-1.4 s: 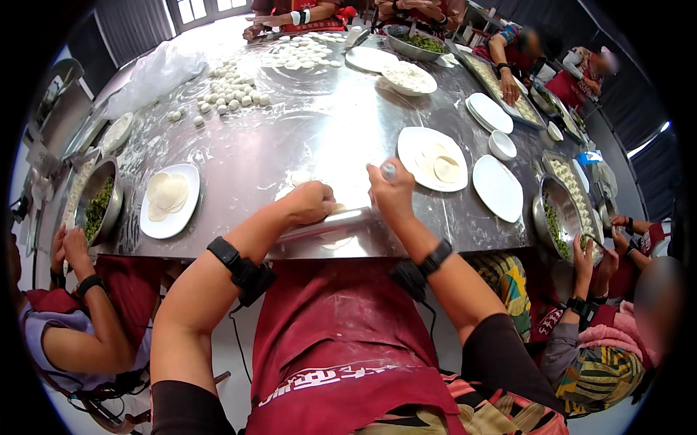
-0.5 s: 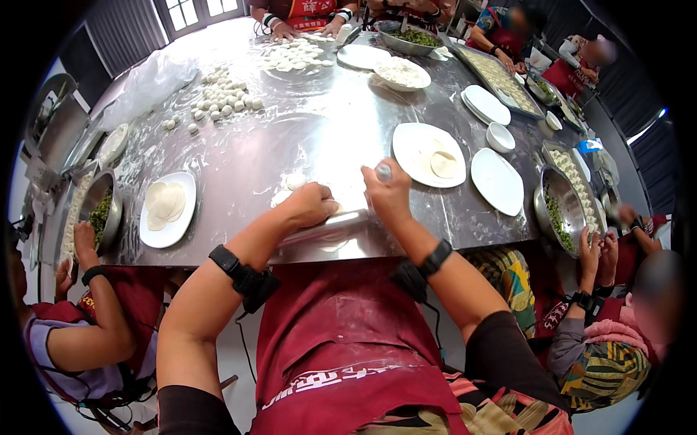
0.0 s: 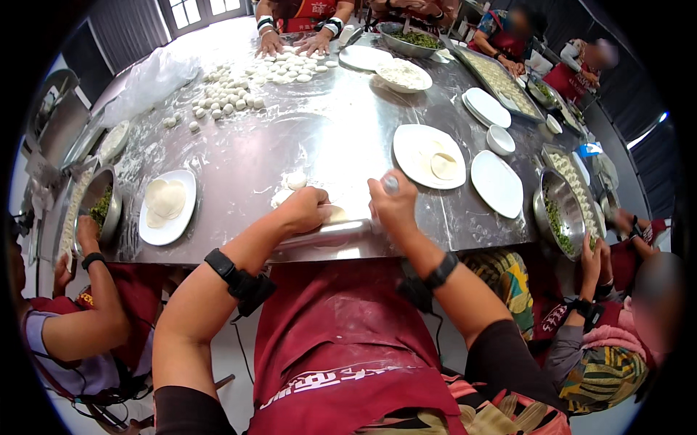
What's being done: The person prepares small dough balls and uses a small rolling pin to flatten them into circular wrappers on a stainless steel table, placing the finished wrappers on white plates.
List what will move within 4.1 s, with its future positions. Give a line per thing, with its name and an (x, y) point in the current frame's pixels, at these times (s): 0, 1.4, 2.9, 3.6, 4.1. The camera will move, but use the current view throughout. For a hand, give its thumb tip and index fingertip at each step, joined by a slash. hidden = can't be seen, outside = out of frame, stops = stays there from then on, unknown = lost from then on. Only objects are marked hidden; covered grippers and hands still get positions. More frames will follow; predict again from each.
steel rolling pin with handle: (327, 233) (320, 247) (327, 233) (324, 225) (321, 221)
round dough wrapper: (333, 215) (415, 156) stops
round dough wrapper: (295, 181) hidden (328, 220) (332, 212) (331, 209)
left hand: (327, 212)/(324, 211) (308, 182)/(296, 170) (325, 213)/(321, 213) (325, 211)/(320, 212) (326, 207)/(324, 209)
right hand: (371, 184)/(379, 191) (370, 207)/(379, 216) (374, 184)/(381, 192) (368, 172)/(377, 181) (365, 166)/(374, 175)

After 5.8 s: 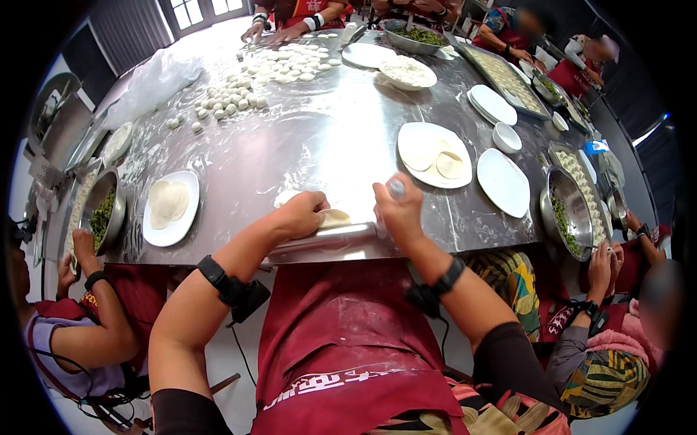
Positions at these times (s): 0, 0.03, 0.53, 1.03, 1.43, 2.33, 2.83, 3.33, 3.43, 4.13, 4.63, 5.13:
steel rolling pin with handle: (327, 236) (325, 231) (325, 223) (336, 252) (320, 255) (326, 238) (326, 250) (325, 251) (324, 235) (328, 238) (323, 225) (324, 227)
round dough wrapper: (333, 217) (334, 216) (331, 227) (375, 192) (419, 141) stops
round dough wrapper: (288, 197) (288, 197) hidden hidden hidden (322, 216) (329, 221) (334, 223) (335, 221) (332, 220) (333, 211) (335, 209)
left hand: (325, 215)/(323, 215) (327, 212)/(325, 212) (320, 208)/(320, 209) (378, 168)/(374, 171) (297, 197)/(288, 180) (321, 211)/(320, 210) (325, 212)/(323, 214) (324, 219)/(322, 218) (323, 215)/(321, 214) (327, 212)/(323, 209) stops
right hand: (376, 186)/(386, 195) (373, 177)/(383, 187) (369, 168)/(380, 177) (371, 225)/(380, 229) (368, 229)/(377, 233) (378, 187)/(386, 194) (383, 201)/(391, 208) (383, 204)/(392, 212) (375, 183)/(385, 191) (380, 191)/(388, 199) (367, 169)/(379, 177) (372, 171)/(380, 179)

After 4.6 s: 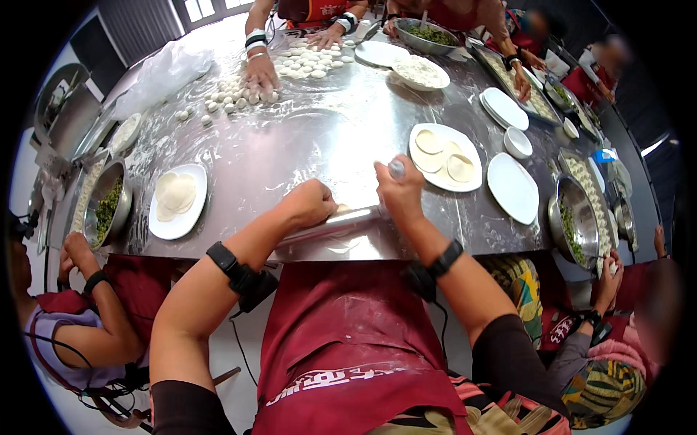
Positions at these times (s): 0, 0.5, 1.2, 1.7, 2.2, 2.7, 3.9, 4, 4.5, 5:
steel rolling pin with handle: (330, 224) (332, 226) (332, 231) (335, 240) (334, 247) (333, 250) (333, 256) (340, 254) (337, 251) (326, 241)
round dough wrapper: (341, 210) (343, 208) (342, 213) (346, 219) (340, 221) (336, 221) (350, 203) (371, 196) (452, 141) (452, 141)
left hand: (333, 209)/(328, 211) (335, 208)/(331, 207) (338, 206)/(334, 208) (342, 208)/(337, 208) (338, 211)/(335, 210) (336, 209)/(334, 208) (352, 194)/(351, 195) (378, 184)/(376, 180) (375, 159)/(366, 157) (267, 152)/(251, 147)
right hand: (376, 168)/(388, 177) (382, 171)/(389, 179) (384, 183)/(392, 191) (387, 191)/(395, 200) (387, 201)/(398, 211) (390, 200)/(398, 209) (378, 233)/(387, 238) (375, 234)/(386, 238) (371, 230)/(381, 232) (386, 199)/(396, 204)

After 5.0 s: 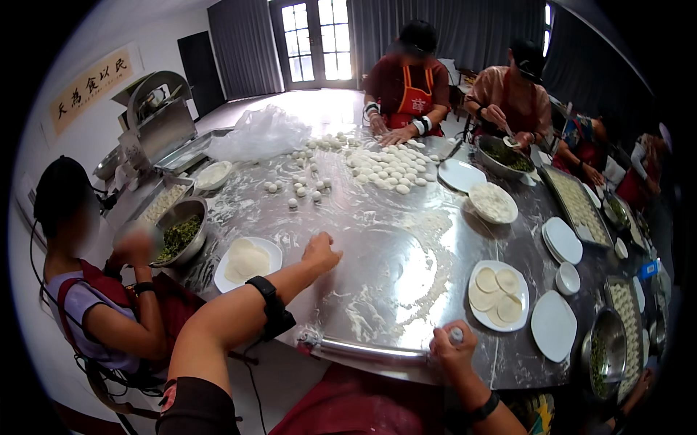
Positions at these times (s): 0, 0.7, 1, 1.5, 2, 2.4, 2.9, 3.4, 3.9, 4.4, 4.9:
steel rolling pin with handle: (372, 352) (372, 355) (373, 354) (374, 354) (371, 358) (372, 362) (369, 369) (372, 359) stops
small white dough ball: hidden hidden hidden hidden (356, 257) (334, 277) (334, 274) stops
small white dough ball: hidden hidden hidden hidden (363, 250) (363, 250) (363, 250) (346, 246) (342, 268) (339, 289) (339, 289)
small white dough ball: hidden hidden hidden hidden (364, 239) (364, 239) (364, 239) (364, 239) (364, 239) (364, 241) (334, 251)
left hand: (342, 253)/(329, 243) (278, 184)/(260, 182) (317, 184)/(311, 179) (378, 227)/(378, 215) (352, 264)/(343, 249) (339, 282)/(332, 268) (351, 283)/(336, 251) (350, 254)/(338, 247) (355, 246)/(344, 224) (366, 251)/(364, 232) (334, 258)/(330, 247)
right hand: (436, 330)/(443, 336) (444, 344)/(448, 344) (441, 346)/(447, 345) (435, 347)/(443, 348) (434, 342)/(441, 348) (437, 354)/(443, 359) (435, 370)/(441, 376) (435, 349)/(441, 353) stops

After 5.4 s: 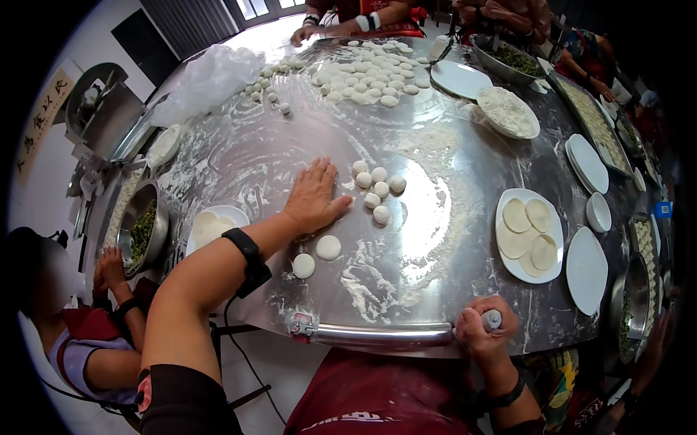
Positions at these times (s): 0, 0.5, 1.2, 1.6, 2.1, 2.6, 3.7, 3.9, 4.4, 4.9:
small white dough ball: (304, 265) (342, 259) (398, 300) stops
small white dough ball: (328, 247) (349, 237) (415, 278) stops
small white dough ball: (347, 232) (389, 274) stops
small white dough ball: (371, 200) (371, 200) (369, 216) (326, 207) (369, 229) (415, 252) stops
small white dough ball: (381, 214) (381, 214) (381, 214) (381, 214) (381, 214) (396, 213) (345, 252) stops
left hand: (345, 201)/(327, 164) (336, 274)/(343, 232) (368, 219)/(360, 212) (343, 230)/(332, 213) (364, 235)/(345, 193) (384, 215)/(402, 200) (352, 195)/(349, 169) (355, 177)/(366, 161) (343, 194)/(347, 172) (361, 199)/(358, 181)
right hand: (463, 312)/(472, 317) (454, 320)/(465, 325) (453, 325)/(464, 329) (459, 324)/(468, 330) (458, 324)/(468, 328) (452, 326)/(465, 329) (455, 334)/(467, 338) stops

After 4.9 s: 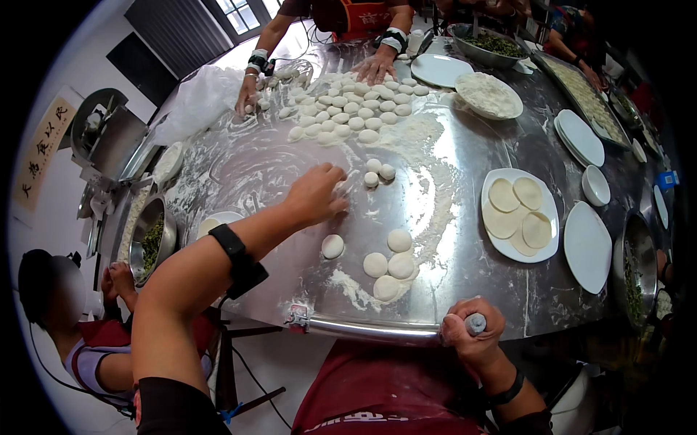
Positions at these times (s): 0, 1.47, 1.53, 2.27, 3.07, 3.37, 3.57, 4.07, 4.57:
steel rolling pin with handle: (374, 331) (376, 340) (375, 341) (376, 336) (372, 332) (372, 332) (373, 333) (373, 330) (403, 324)
left hand: (347, 197)/(343, 181) (425, 191)/(417, 146) (426, 204)/(417, 162) (411, 217)/(404, 168) (369, 195)/(357, 160) (362, 177)/(346, 145) (344, 203)/(330, 167) (385, 249)/(364, 244) (399, 291)/(388, 262)
right hand: (444, 319)/(457, 321) (433, 351)/(449, 352) (433, 354)/(447, 355) (432, 349)/(448, 347) (437, 336)/(452, 333) (442, 328)/(455, 326) (443, 329)/(456, 329) (447, 304)/(456, 310) (446, 282)/(452, 289)

